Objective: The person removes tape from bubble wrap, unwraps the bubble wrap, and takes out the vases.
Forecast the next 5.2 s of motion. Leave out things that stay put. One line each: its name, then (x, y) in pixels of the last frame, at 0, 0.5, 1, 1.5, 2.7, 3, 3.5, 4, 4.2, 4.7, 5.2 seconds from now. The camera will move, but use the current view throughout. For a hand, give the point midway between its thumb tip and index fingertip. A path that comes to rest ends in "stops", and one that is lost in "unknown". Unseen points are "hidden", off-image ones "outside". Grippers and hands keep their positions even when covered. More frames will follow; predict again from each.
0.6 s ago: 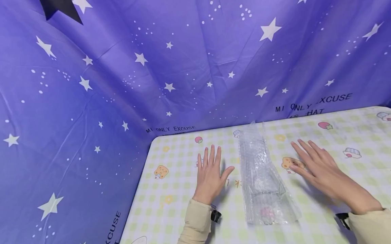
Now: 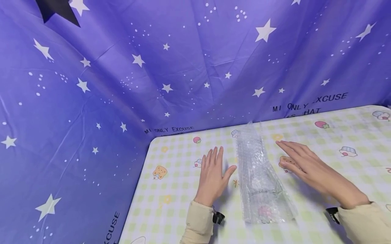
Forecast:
left hand: (233, 156) (240, 160) (246, 164) (250, 166) (250, 168) (250, 168) (251, 167) (251, 167) (251, 167) (253, 166) (263, 166)
right hand: (285, 153) (275, 158) (269, 163) (268, 165) (270, 167) stops

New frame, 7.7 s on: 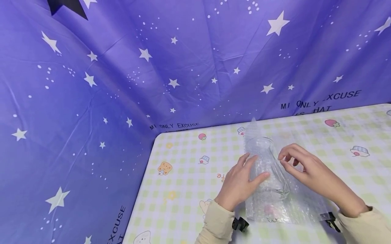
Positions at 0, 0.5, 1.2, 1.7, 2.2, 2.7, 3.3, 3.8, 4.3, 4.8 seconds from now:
clear bubble wrap sheet: (273, 176) (276, 177) (274, 177) (266, 177) (264, 177) stops
left hand: (269, 164) (264, 164) (251, 161) (237, 164) (225, 170) (213, 170) (221, 167) (237, 162) (251, 160) (260, 161)
right hand: (286, 163) (287, 160) (294, 166) (296, 167) (298, 168) (299, 167) (301, 167) (293, 160) (282, 160) (280, 161)

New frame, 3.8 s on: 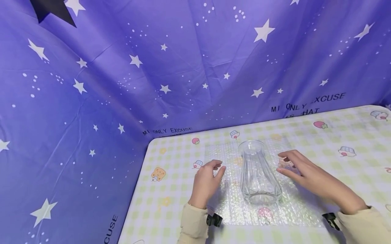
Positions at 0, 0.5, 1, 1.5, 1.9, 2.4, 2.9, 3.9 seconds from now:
clear glass vase: (258, 173) (258, 173) (258, 173) (258, 173) (259, 171) (262, 171) (264, 171) (268, 166)
left hand: (229, 165) (244, 163) (252, 164) (253, 161) (256, 160) (258, 159) (265, 164) (272, 164)
right hand: (284, 162) (273, 162) (271, 163) (271, 161) (269, 160) (272, 157) (272, 159) (281, 160)

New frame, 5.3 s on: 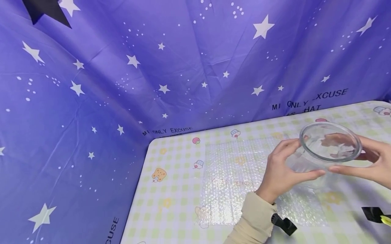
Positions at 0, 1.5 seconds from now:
clear glass vase: (319, 161) (350, 163)
left hand: (323, 158) (353, 162)
right hand: (337, 152) (362, 156)

